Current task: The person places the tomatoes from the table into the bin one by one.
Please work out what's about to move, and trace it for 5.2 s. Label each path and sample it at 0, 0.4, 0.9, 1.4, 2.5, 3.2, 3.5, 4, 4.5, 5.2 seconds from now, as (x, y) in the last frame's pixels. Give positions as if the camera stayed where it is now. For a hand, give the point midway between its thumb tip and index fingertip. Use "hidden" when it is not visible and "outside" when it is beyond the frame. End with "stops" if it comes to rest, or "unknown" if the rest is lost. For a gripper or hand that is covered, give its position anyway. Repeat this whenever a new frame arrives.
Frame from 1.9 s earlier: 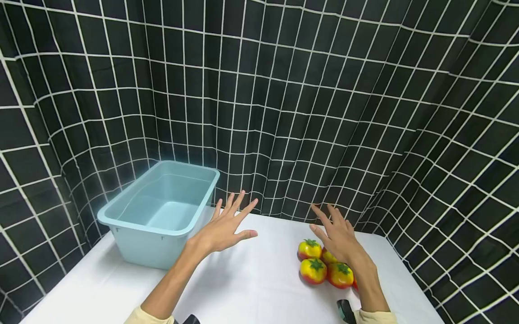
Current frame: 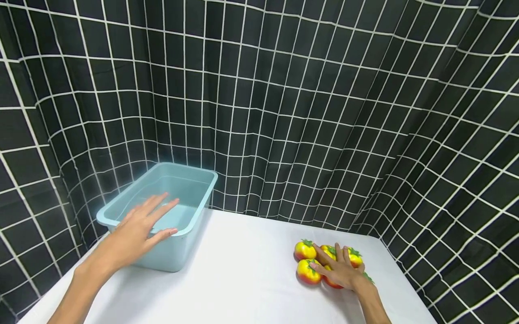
light blue plastic bin: (159, 215) (159, 215) (158, 224) (182, 233) (232, 240) stops
left hand: (183, 216) (164, 235) (168, 254) (194, 266) (233, 274) (238, 274) (240, 272) (217, 238) (206, 234) (207, 232)

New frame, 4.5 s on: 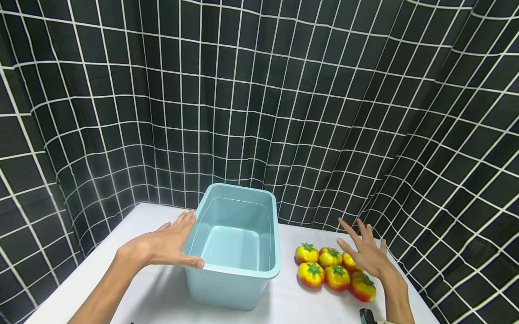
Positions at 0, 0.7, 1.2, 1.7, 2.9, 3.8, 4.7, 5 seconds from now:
yellow-red tomato: (362, 287) (362, 287) (362, 287) (362, 287) (367, 271) (348, 245) (333, 225) (327, 219)
right hand: (344, 232) (351, 223) (363, 234) unknown

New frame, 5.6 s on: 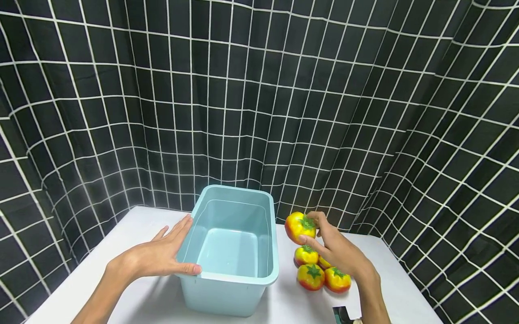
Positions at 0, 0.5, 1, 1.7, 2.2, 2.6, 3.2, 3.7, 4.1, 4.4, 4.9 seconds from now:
yellow-red tomato: (300, 228) (287, 232) (264, 237) hidden hidden hidden hidden hidden hidden hidden hidden
right hand: (307, 228) (295, 234) (275, 238) (282, 240) (313, 231) (332, 231) (349, 245) (348, 269) (347, 277) (346, 280) (343, 283)

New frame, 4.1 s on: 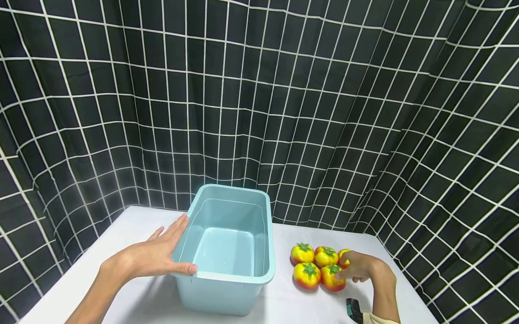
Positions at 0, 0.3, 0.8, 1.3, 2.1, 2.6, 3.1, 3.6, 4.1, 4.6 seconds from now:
yellow-red tomato: (332, 278) (332, 278) (331, 277) (333, 279) (336, 277) (337, 261) (325, 229) (321, 221) (301, 221) (289, 223)
right hand: (343, 275) (341, 278) (339, 281) (337, 276) (339, 277) (339, 258) (326, 230) (320, 222) (303, 217) (289, 224)

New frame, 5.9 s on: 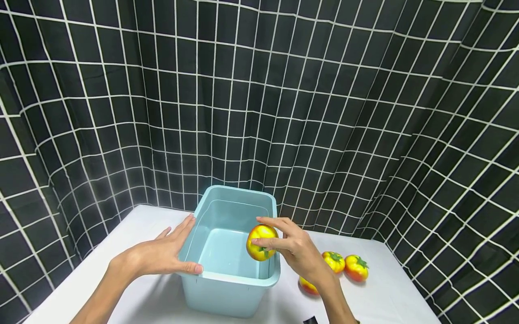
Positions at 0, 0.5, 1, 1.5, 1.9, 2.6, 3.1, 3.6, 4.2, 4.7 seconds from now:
yellow-red tomato: (262, 243) (258, 249) (253, 253) (247, 255) stops
right hand: (265, 244) (261, 250) (261, 249) (260, 253) (261, 254) (261, 261) (264, 262) (274, 254) (305, 255) (315, 276)

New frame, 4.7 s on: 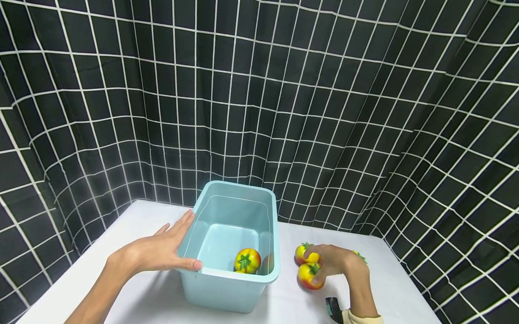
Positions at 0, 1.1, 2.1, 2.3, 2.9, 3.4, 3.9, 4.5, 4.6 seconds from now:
yellow-red tomato: (311, 276) (305, 270) (296, 240) (295, 237) (287, 232) (271, 234) (253, 235) (246, 258) (246, 258)
right hand: (314, 272) (308, 275) (300, 245) (300, 244) (295, 243) (281, 245) (265, 238) (267, 238) (270, 237)

